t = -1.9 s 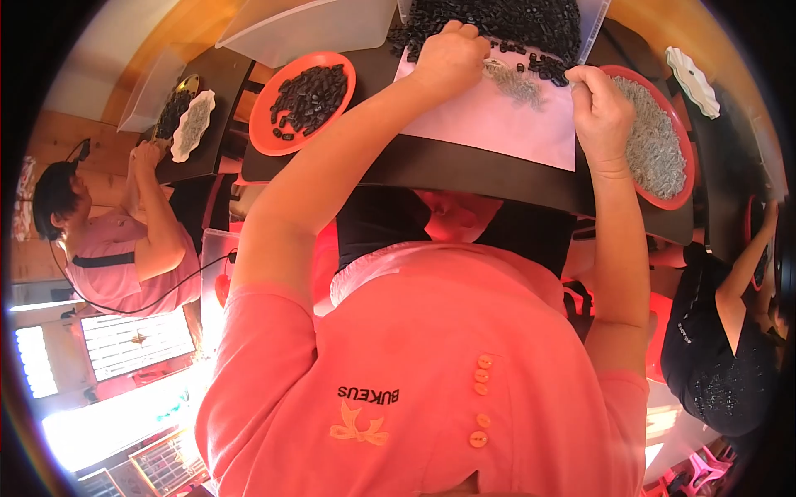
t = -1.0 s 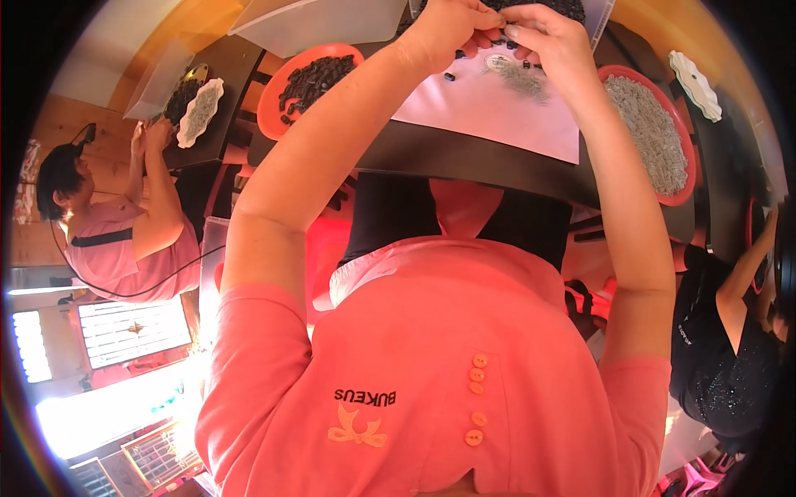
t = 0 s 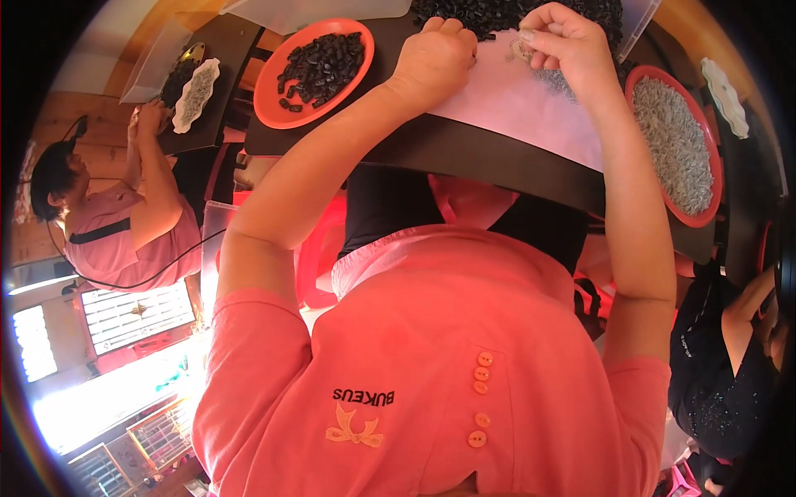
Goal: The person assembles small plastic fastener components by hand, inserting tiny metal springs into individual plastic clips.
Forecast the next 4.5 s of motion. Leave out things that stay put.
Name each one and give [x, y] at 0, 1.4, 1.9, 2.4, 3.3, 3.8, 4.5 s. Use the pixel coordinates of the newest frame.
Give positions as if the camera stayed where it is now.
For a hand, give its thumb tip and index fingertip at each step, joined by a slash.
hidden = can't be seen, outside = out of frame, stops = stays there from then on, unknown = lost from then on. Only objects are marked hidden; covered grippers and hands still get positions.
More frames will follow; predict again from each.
left hand: [470, 56]/[468, 49] [501, 26]/[502, 31] [492, 22]/[494, 28] [484, 22]/[490, 24] [430, 7]/[444, 10] [423, 10]/[437, 13] [426, 13]/[439, 18]
right hand: [525, 38]/[528, 33] [540, 25]/[537, 17] [540, 26]/[534, 22] [531, 37]/[533, 29] [494, 35]/[500, 25] [488, 34]/[492, 24] [483, 39]/[488, 26]

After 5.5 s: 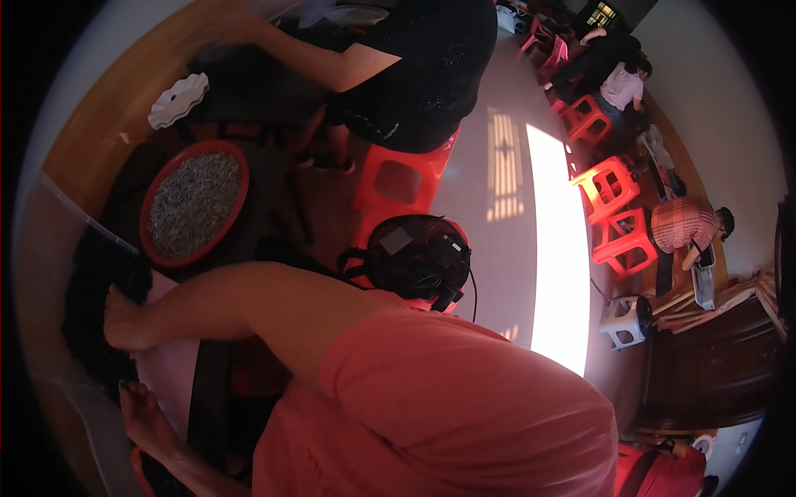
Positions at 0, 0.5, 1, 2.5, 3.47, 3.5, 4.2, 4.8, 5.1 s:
left hand: [121, 391]/[123, 379] [130, 407]/[123, 392] [110, 391]/[112, 384] [121, 386]/[118, 374] [127, 383]/[125, 373] [128, 383]/[125, 373] [123, 381]/[125, 371] [124, 385]/[121, 373] [126, 372]/[123, 362]
right hand: [124, 339]/[121, 332] [145, 421]/[142, 426] [150, 410]/[143, 414] [117, 370]/[115, 371] [119, 369]/[116, 370] [119, 371]/[117, 372] [122, 379]/[120, 373] [118, 371]/[117, 371] [121, 363]/[117, 364]

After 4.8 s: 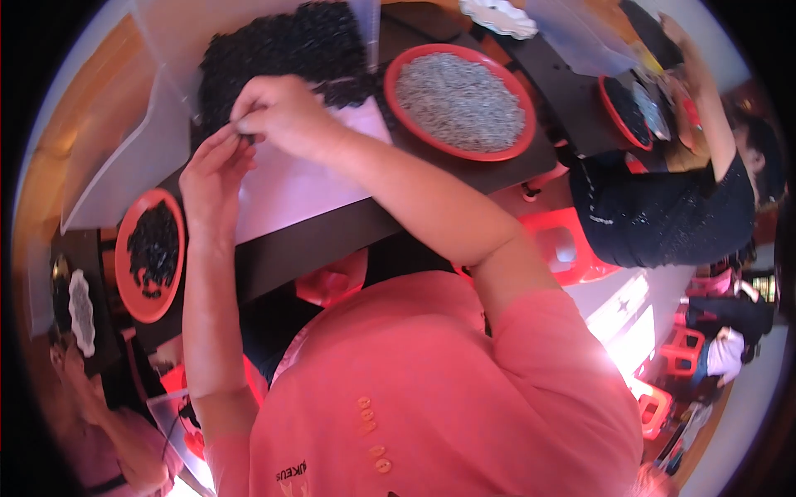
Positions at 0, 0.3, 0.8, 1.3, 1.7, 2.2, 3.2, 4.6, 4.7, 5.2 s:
small black plastic clip: [244, 134] [251, 126] [255, 121] [256, 117] [255, 117] [252, 118] [252, 118] [260, 120] [262, 118] [259, 123]
left hand: [230, 138]/[238, 126] [246, 132]/[251, 121] [248, 129]/[253, 123] [244, 128]/[253, 123] [241, 129]/[249, 124] [242, 124]/[248, 122] [244, 125]/[250, 123] [253, 125]/[257, 130] [256, 126]/[259, 130] [258, 131]/[259, 134]
right hand: [242, 123]/[241, 121] [254, 121]/[248, 117] [258, 110]/[252, 108] [261, 107]/[254, 105] [261, 108]/[253, 104] [257, 109]/[248, 107] [257, 110]/[248, 106] [267, 109]/[254, 105] [268, 108]/[255, 102] [259, 117]/[250, 116]

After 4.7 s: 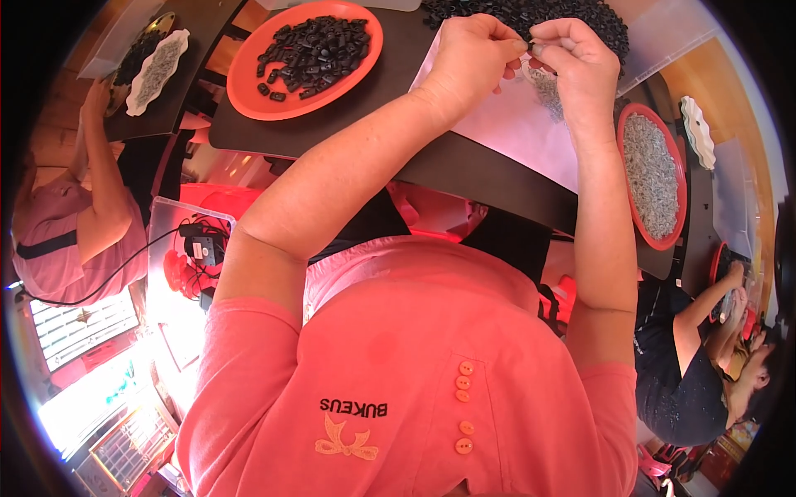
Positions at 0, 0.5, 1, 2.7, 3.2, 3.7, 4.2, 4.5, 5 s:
small black plastic clip: [530, 46] [524, 47] [520, 41] outside hidden hidden hidden hidden hidden
left hand: [521, 46]/[517, 52] [512, 50]/[508, 53] [514, 42]/[509, 46] [388, 3]/outside [516, 74]/[507, 64] [543, 52]/[540, 66] [549, 49]/[547, 60] [555, 59]/[547, 63] [546, 61]/[542, 72]
right hand: [540, 44]/[533, 30] [532, 44]/[532, 36] [534, 42]/[536, 35] [595, 33]/[603, 24] [598, 60]/[602, 56] [554, 59]/[546, 50] [563, 58]/[557, 52] [571, 60]/[568, 51] [567, 69]/[566, 51]

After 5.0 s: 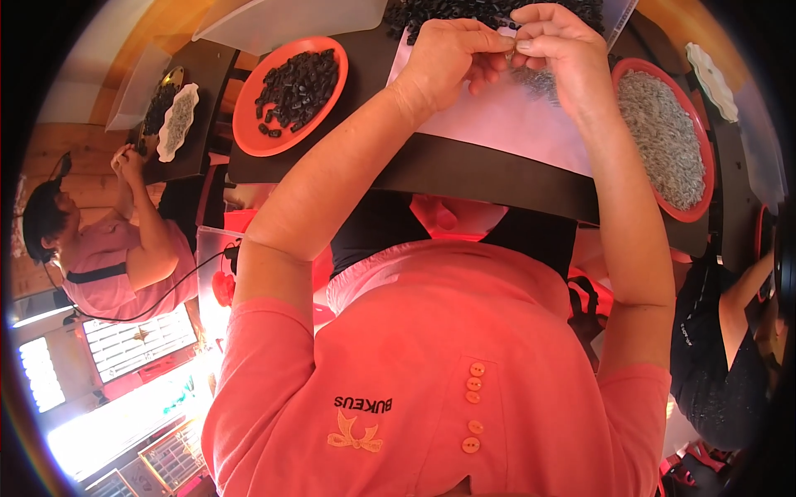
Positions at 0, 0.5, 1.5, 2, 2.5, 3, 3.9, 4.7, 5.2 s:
small black plastic clip: [514, 43] hidden hidden hidden hidden [498, 47] [519, 50] [465, 2] outside
left hand: [505, 39]/[507, 52] [493, 59]/[490, 53] [471, 50]/[472, 45] [474, 55]/[472, 48] [489, 45]/[486, 50] [494, 49]/[498, 44] [513, 52]/[514, 47] outside/[463, 6] outside/[459, 4]
right hand: [527, 40]/[521, 22] [541, 39]/[537, 24] [542, 31]/[533, 15] [544, 34]/[534, 19] [519, 42]/[516, 25] [509, 40]/[507, 26] [528, 41]/[521, 29] [541, 14]/[538, 2] [504, 36]/[513, 31]

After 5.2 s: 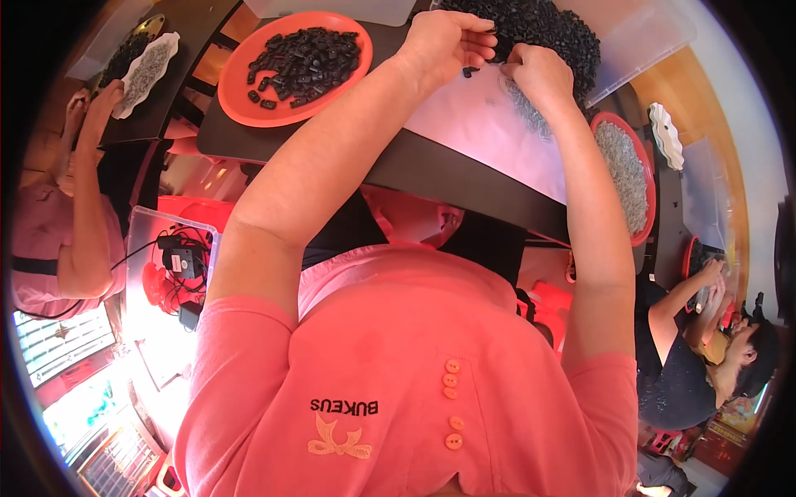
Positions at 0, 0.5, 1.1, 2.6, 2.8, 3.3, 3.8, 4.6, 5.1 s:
small black plastic clip: [494, 30] [484, 20] hidden [508, 46] [513, 52] [512, 59] [518, 58] [517, 59] [514, 64]
left hand: [485, 24]/[489, 32] [476, 17]/[482, 26] [458, 9]/[468, 17] [496, 42]/[503, 50] [502, 54]/[506, 59] [506, 63]/[507, 62] [507, 59]/[507, 58] [513, 63]/[509, 60] [512, 68]/[508, 69]
right hand: [507, 69]/[514, 66] [510, 76]/[517, 67] [456, 54]/[454, 50] [518, 47]/[514, 37] [521, 53]/[516, 40] [525, 61]/[519, 49] [532, 57]/[528, 48] [529, 58]/[526, 48] [528, 65]/[519, 47]

